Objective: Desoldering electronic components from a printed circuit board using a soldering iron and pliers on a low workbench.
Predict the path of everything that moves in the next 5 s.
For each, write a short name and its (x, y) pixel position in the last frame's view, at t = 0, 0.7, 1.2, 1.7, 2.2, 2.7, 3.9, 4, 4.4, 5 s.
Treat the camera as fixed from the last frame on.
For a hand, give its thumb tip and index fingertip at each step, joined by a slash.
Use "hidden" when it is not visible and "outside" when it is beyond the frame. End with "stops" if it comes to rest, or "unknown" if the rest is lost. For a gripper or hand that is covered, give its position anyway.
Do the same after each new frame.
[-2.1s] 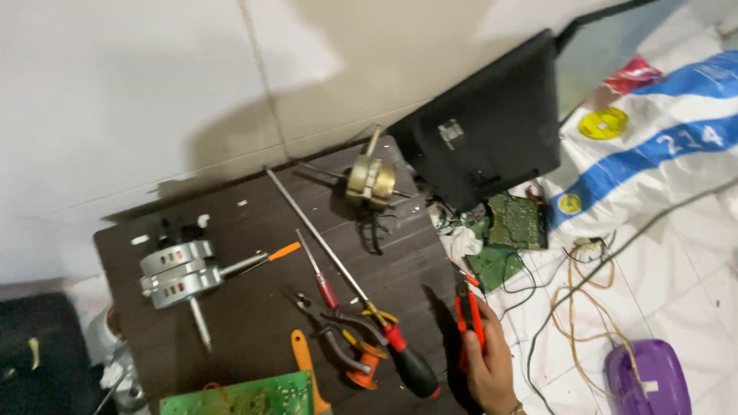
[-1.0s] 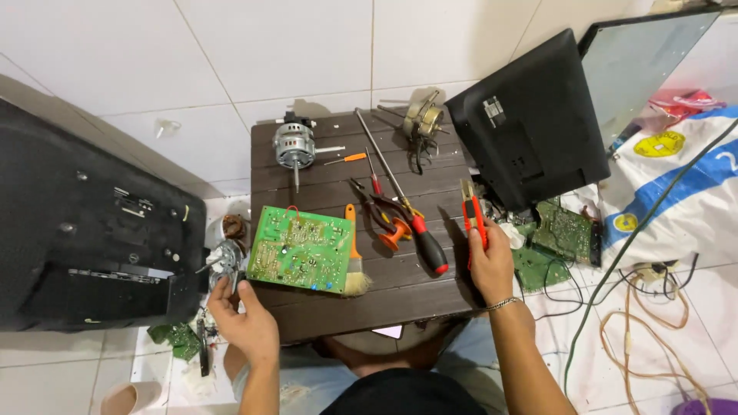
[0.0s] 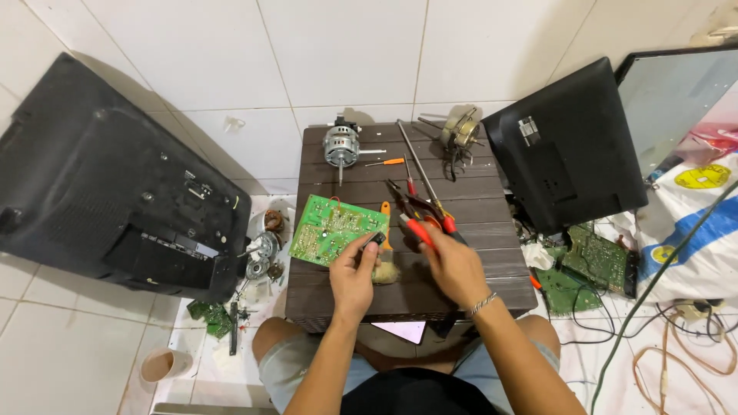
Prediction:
red utility knife: (420, 232) (463, 213) (473, 215) stops
orange soldering iron: (534, 280) (534, 280) (534, 280) (534, 280) (537, 261) (603, 217) (428, 252) stops
black cylindrical capacitor: (377, 240) (320, 257) (324, 268) (295, 279) (301, 274) (319, 270) (344, 259) stops
left hand: (374, 247)/(374, 237) (317, 262)/(317, 255) (319, 278)/(304, 263) (288, 280)/(282, 276) (305, 281)/(295, 274) (322, 275)/(312, 265) (347, 264)/(341, 252) stops
right hand: (424, 247)/(420, 226) (474, 225)/(478, 209) (572, 216)/(553, 208) (530, 264)/(512, 265) (544, 255)/(534, 258) (613, 216)/(604, 210) (423, 254)/(417, 246) stops

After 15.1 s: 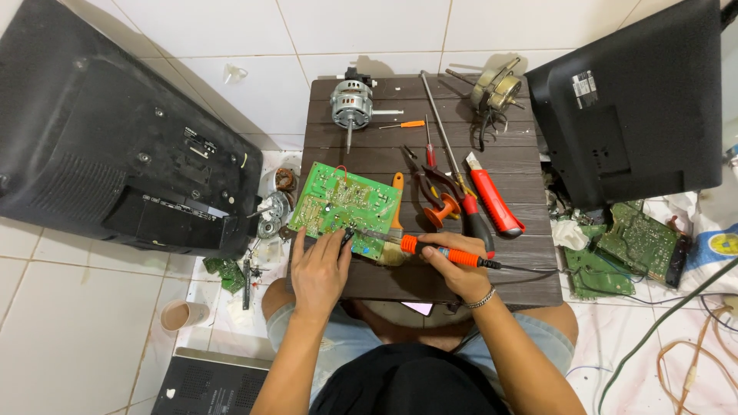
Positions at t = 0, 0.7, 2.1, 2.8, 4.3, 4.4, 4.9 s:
orange soldering iron: (431, 250) (432, 249) (432, 249) (433, 249) (685, 249) (641, 242) (565, 246)
black cylindrical capacitor: (348, 234) (348, 234) (347, 235) (347, 235) (335, 235) (328, 236) (315, 241)
left hand: (348, 239)/(343, 231) (348, 239)/(343, 231) (348, 239)/(343, 232) (347, 240)/(342, 232) (342, 243)/(330, 229) (335, 249)/(322, 234) (304, 256)/(296, 248)
right hand: (424, 245)/(420, 238) (425, 245)/(421, 239) (425, 245)/(421, 238) (426, 244)/(421, 238) (672, 243)/(679, 244) (641, 240)/(633, 243) (575, 244)/(557, 245)

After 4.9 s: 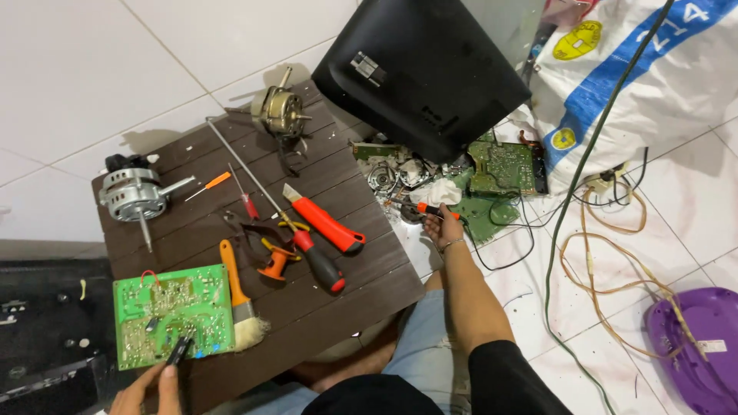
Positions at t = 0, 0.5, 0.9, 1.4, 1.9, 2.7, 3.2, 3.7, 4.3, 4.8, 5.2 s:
red utility knife: (324, 221) (324, 221) (324, 221) (324, 221) (324, 221) (324, 221) (317, 226) (334, 208) (376, 210) (346, 231) (270, 296)
orange soldering iron: (436, 211) (421, 242) stops
black cylindrical capacitor: (179, 350) (182, 354) (176, 360) (158, 379) (143, 363) outside stops
bright green circuit board: (174, 316) (174, 316) (174, 316) (173, 321) (169, 328) (181, 320) (174, 316) (186, 313) (170, 316) (171, 304) (170, 297)
left hand: (170, 375)/(159, 371) (189, 370)/(167, 360) (140, 378)/(111, 366) (158, 349)/(126, 346) (152, 351)/(123, 347) (163, 338)/(132, 352) (144, 334)/(132, 348) (163, 338)/(152, 361) (215, 340)/(160, 313) (218, 325)/(155, 305) (217, 317)/(159, 300)
right hand: (443, 203)/(431, 212) (444, 198)/(438, 199) (222, 348)/(209, 330) (185, 368)/(179, 350) (193, 323)/(202, 308) (273, 300)/(270, 287) (332, 268)/(330, 247) (348, 238)/(343, 217) (380, 225)/(376, 214) (333, 276)/(330, 243) (265, 316)/(246, 290)

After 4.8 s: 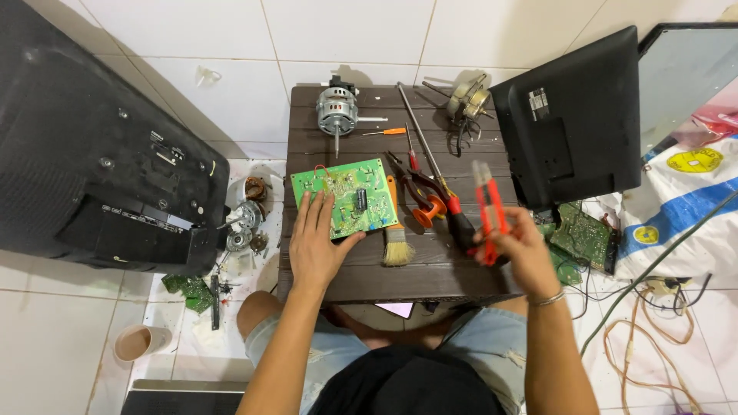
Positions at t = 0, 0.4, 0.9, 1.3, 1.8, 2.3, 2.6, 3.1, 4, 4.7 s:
red utility knife: (491, 212) (397, 235) (395, 233) (394, 233) (381, 226) (382, 225) stops
right hand: (485, 237)/(489, 211) (408, 245)/(398, 217) (410, 245)/(398, 220) (407, 249)/(396, 223) (400, 258)/(381, 227) (401, 257)/(383, 225) (401, 256)/(383, 224) (404, 254)/(386, 222) (399, 252)/(387, 220) (397, 253)/(388, 221)

